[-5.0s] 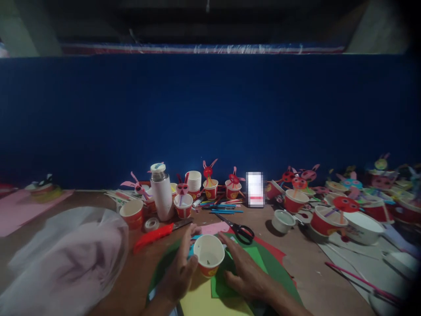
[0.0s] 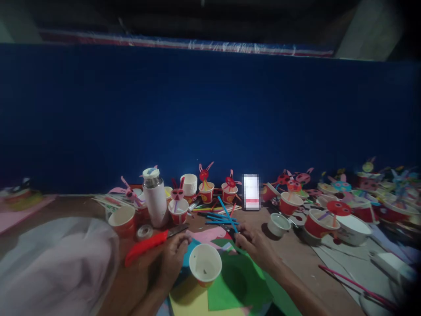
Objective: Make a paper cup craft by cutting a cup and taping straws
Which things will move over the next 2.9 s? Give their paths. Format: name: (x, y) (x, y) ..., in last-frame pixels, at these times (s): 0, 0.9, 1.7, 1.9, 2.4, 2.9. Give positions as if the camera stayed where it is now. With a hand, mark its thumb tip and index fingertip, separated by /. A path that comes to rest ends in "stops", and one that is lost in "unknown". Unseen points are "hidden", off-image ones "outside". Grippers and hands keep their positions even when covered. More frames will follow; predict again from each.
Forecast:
blue straw: (227, 213) (225, 230) hidden hidden hidden hidden
left hand: (187, 241)/(190, 241) (170, 231)/(173, 228) stops
right hand: (238, 234)/(237, 237) (237, 233)/(233, 233) (197, 217)/(196, 214) (195, 217)/(194, 215) stops

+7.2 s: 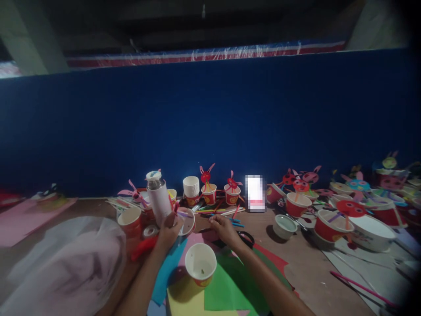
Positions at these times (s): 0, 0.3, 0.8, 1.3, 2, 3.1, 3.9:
paper cup with pink rabbit face: (184, 220) (187, 212) (191, 209) stops
left hand: (180, 214)/(179, 210) (184, 207)/(184, 205) (191, 208)/(189, 203) (197, 217)/(191, 207) (200, 217)/(191, 212) (198, 220)/(187, 205) (199, 234)/(205, 232)
right hand: (211, 220)/(210, 224) (211, 220)/(210, 224) (211, 222)/(209, 220) (212, 220)/(212, 219) (210, 219)/(208, 223) (214, 217)/(212, 214) (213, 230)/(210, 227)

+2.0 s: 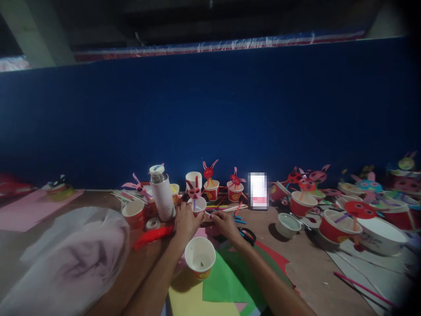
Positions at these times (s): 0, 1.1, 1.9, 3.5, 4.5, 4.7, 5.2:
left hand: (201, 211)/(193, 206) (199, 215)/(189, 200) (201, 228)/(206, 227) unknown
right hand: (212, 215)/(210, 218) (216, 212)/(213, 209) (214, 225)/(212, 222) (223, 227)/(224, 231) (234, 217)/(231, 218) (235, 215)/(234, 218) (231, 222)/(230, 223)

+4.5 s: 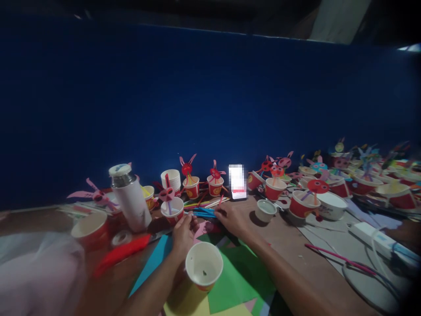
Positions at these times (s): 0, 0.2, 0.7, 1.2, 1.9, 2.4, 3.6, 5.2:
left hand: (191, 215)/(191, 212) (191, 214)/(189, 216) (190, 214)/(187, 219) (190, 214)/(188, 216) (190, 216)/(188, 214) (190, 216)/(188, 215) (187, 215)/(184, 217) (181, 213)/(181, 218)
right hand: (217, 212)/(214, 214) (218, 211)/(217, 214) (215, 218)/(213, 220) (213, 216)/(210, 217) (232, 223)/(229, 220) (223, 227)/(219, 220) (220, 228)/(214, 226) (180, 206)/(177, 202)

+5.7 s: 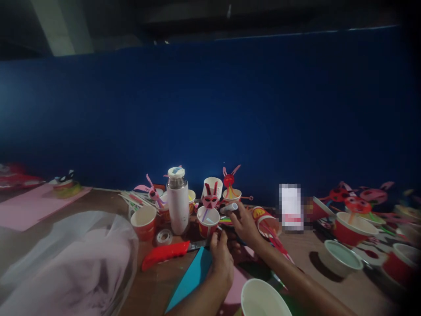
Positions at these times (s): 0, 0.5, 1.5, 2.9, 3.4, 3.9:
paper cup with small red rabbit face: (266, 223) (266, 225) (263, 200) stops
white glue stick: (230, 208) (275, 201) hidden (296, 190) (256, 218) hidden
right hand: (231, 211)/(227, 205) (273, 203)/(264, 201) (276, 196)/(279, 198) (289, 190)/(293, 193) (244, 217)/(246, 225) (195, 207)/(195, 209)

